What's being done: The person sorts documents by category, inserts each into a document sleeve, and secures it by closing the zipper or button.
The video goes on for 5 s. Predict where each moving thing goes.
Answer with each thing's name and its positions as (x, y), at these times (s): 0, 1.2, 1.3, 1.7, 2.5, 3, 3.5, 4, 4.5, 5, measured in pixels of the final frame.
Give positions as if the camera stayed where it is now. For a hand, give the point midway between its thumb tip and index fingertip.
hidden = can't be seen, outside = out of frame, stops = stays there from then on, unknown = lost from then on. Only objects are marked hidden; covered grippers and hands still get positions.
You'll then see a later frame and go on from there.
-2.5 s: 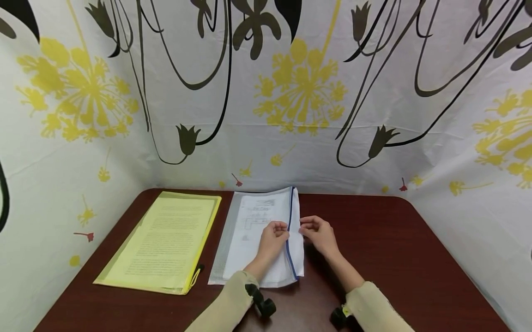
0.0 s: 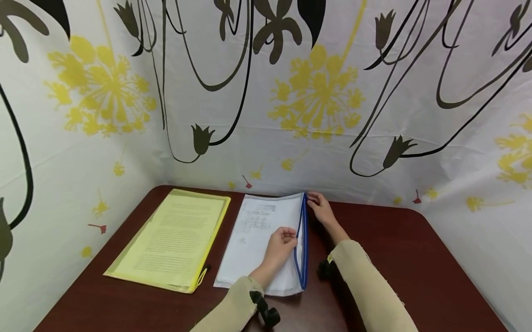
left hand: (301, 237) (302, 241) (303, 241) (304, 242) (312, 247) (311, 222) (308, 207) (306, 211) stops
right hand: (314, 197) (323, 205) (324, 205) (325, 206) (322, 209) (323, 209) (323, 209) (323, 212) (323, 215) (324, 219)

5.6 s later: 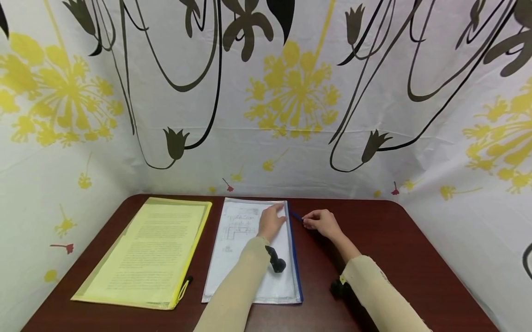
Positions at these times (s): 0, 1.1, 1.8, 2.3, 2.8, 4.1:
right hand: (309, 221) (309, 228) (309, 232) (311, 236) (312, 241) (316, 254)

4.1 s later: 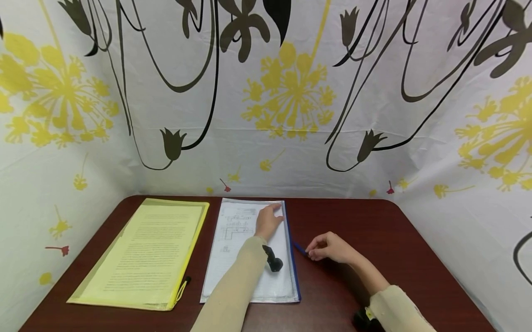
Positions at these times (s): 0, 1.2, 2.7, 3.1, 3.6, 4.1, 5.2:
right hand: (314, 253) (317, 267) (321, 282) (323, 284) (326, 289) (329, 299) (334, 292)

